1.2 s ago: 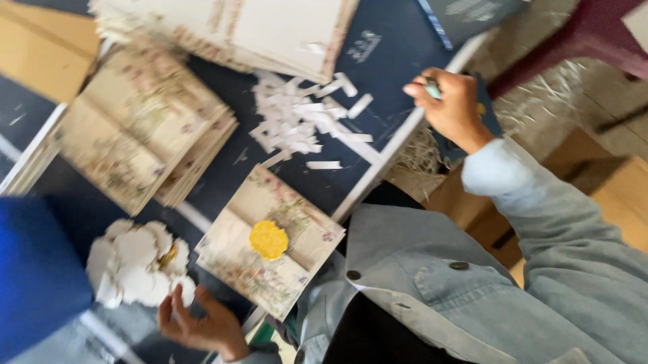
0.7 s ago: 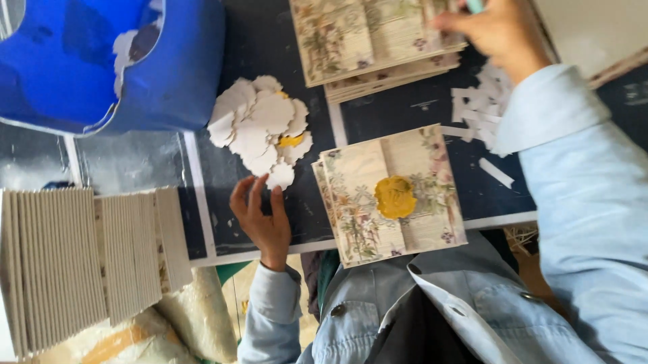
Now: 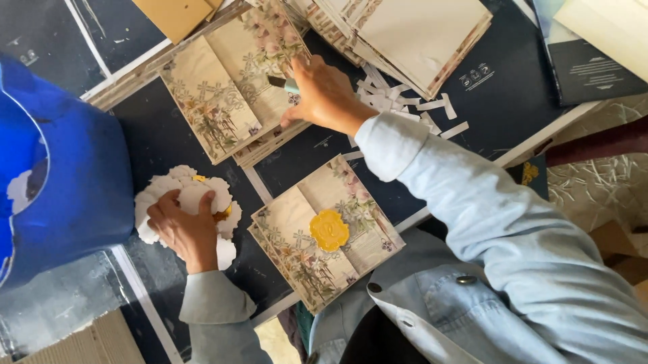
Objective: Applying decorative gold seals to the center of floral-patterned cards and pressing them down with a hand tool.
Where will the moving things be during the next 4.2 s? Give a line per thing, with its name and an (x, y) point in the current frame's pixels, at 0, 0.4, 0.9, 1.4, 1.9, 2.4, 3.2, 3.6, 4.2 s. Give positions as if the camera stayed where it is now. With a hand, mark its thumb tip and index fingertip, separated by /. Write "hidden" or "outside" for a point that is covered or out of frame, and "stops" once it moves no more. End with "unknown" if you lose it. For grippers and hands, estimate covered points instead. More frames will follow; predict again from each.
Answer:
floral-patterned folded card: (238, 81) (226, 85) (239, 100) (325, 224) (308, 233) stops
gold seal with white backing: (192, 197) (156, 213) (220, 158) (246, 233) (304, 241) (318, 242) (332, 219) (316, 232) (317, 236)
mint-green utility knife: (285, 84) (285, 62) (301, 84) (395, 222) hidden hidden (359, 211) (338, 221) (328, 216)
left hand: (210, 195)/(177, 194) (161, 193)/(155, 206) (220, 152)/(208, 158) (242, 245)/(231, 234) (308, 244)/(305, 231) (326, 254)/(325, 241) (283, 253)/(253, 235) (308, 237)/(304, 249) (310, 239)/(293, 255)
right hand: (282, 126)/(296, 65) (272, 93)/(292, 61) (280, 95)/(301, 91) (383, 237)/(389, 242) (341, 250)/(310, 233) (333, 257)/(302, 241) (337, 222)/(335, 202) (325, 228)/(310, 210) (324, 229)/(321, 212)

